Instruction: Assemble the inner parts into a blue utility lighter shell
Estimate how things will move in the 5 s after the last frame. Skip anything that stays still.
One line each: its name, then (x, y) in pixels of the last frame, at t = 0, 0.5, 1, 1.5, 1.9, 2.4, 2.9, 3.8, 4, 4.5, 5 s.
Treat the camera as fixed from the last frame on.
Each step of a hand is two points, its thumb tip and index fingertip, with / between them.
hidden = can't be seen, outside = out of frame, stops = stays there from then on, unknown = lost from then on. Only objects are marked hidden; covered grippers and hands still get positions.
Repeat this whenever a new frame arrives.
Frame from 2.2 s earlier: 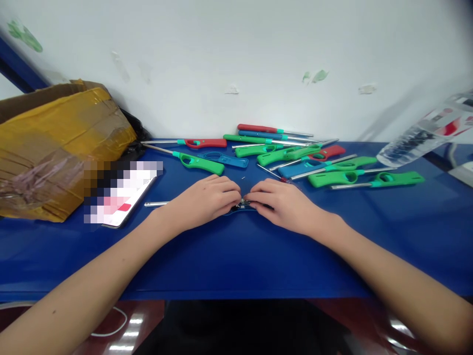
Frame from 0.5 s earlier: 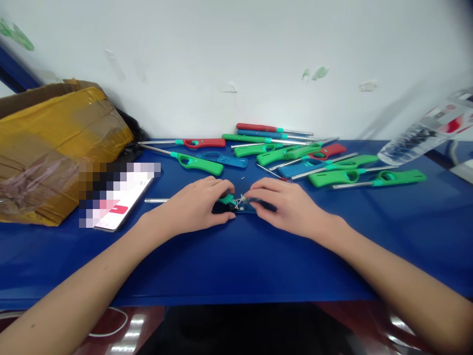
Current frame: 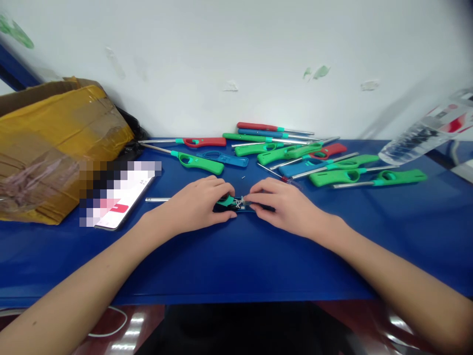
left hand: (235, 214)/(233, 199) (235, 214)/(233, 200) (234, 214)/(235, 199) (234, 215)/(234, 201) (233, 211)/(238, 199) (233, 213)/(238, 203) (230, 197)/(238, 206) (227, 201)/(236, 196) (228, 199)/(235, 195) (224, 203)/(229, 199) (218, 204)/(227, 199)

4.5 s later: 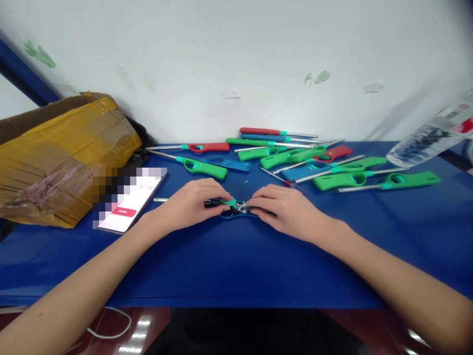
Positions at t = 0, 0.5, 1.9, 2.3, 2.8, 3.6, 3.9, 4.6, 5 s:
teal plastic trigger piece: (231, 203) (229, 204) (230, 201) (230, 204) (230, 205) (229, 202) (229, 203) (230, 204) (227, 191)
left hand: (228, 208)/(232, 204) (221, 209)/(230, 203) (231, 205)/(232, 201) (222, 207)/(229, 205) (221, 210)/(228, 211) (223, 200)/(224, 202) (221, 204)/(227, 201) (228, 209)/(234, 201) (226, 199)/(229, 187)

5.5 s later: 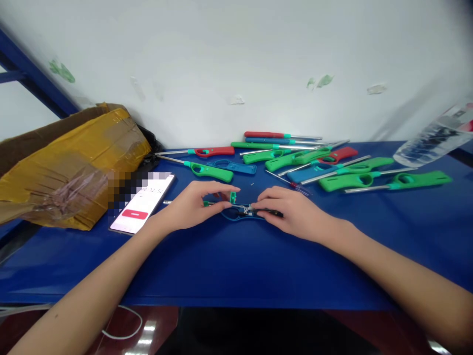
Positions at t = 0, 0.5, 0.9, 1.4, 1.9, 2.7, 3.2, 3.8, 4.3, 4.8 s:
teal plastic trigger piece: (232, 197) (232, 200) (233, 198) (231, 201) (233, 208) (232, 209) (232, 211) (232, 210) (233, 215) (229, 211)
left hand: (229, 204)/(240, 192) (227, 208)/(239, 195) (231, 204)/(239, 194) (229, 205)/(237, 196) (230, 214)/(241, 208) (230, 211)/(239, 208) (229, 213)/(238, 211) (229, 213)/(238, 208) (226, 208)/(233, 210) (222, 218)/(224, 209)

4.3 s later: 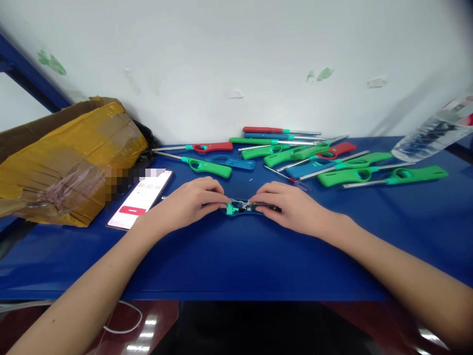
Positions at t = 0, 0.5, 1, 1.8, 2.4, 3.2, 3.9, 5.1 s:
teal plastic trigger piece: (231, 210) (227, 207) (231, 208) (220, 198) (223, 196) (230, 207) stops
left hand: (224, 204)/(231, 206) (220, 213)/(222, 205) (227, 211)/(227, 207) (222, 192)/(232, 188) (228, 199)/(229, 191) (228, 209)/(235, 205) (226, 204)/(229, 208) (225, 202)/(228, 202)

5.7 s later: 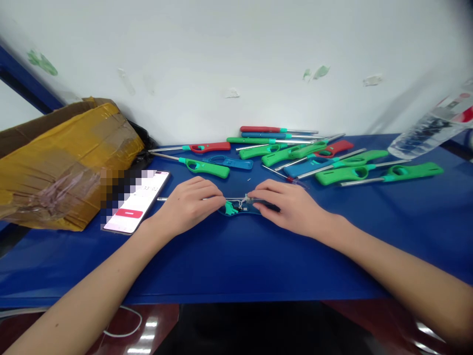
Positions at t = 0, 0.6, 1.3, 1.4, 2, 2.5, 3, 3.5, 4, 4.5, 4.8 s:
teal plastic trigger piece: (231, 209) (231, 207) (232, 201) (232, 200) (233, 200) (232, 203) (232, 202) (233, 198) (232, 200) stops
left hand: (222, 203)/(225, 206) (224, 201)/(225, 203) (227, 199)/(223, 201) (227, 198)/(223, 199) (225, 197)/(224, 199) (227, 206)/(232, 196) (231, 208)/(236, 200) (231, 205)/(234, 198) (228, 206)/(237, 194) (227, 207)/(238, 199) (227, 208)/(238, 200)

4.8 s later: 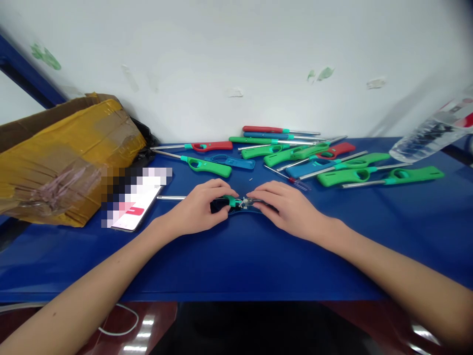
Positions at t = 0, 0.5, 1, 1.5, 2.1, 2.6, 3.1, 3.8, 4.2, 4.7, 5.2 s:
left hand: (229, 207)/(241, 199) (226, 207)/(239, 198) (224, 206)/(235, 200) (224, 207)/(231, 201) (224, 205)/(232, 200) (223, 207)/(230, 201) (225, 205)/(231, 201) (228, 199)/(232, 199) (228, 199)/(240, 193) (232, 199)/(237, 195) (232, 197)/(239, 193)

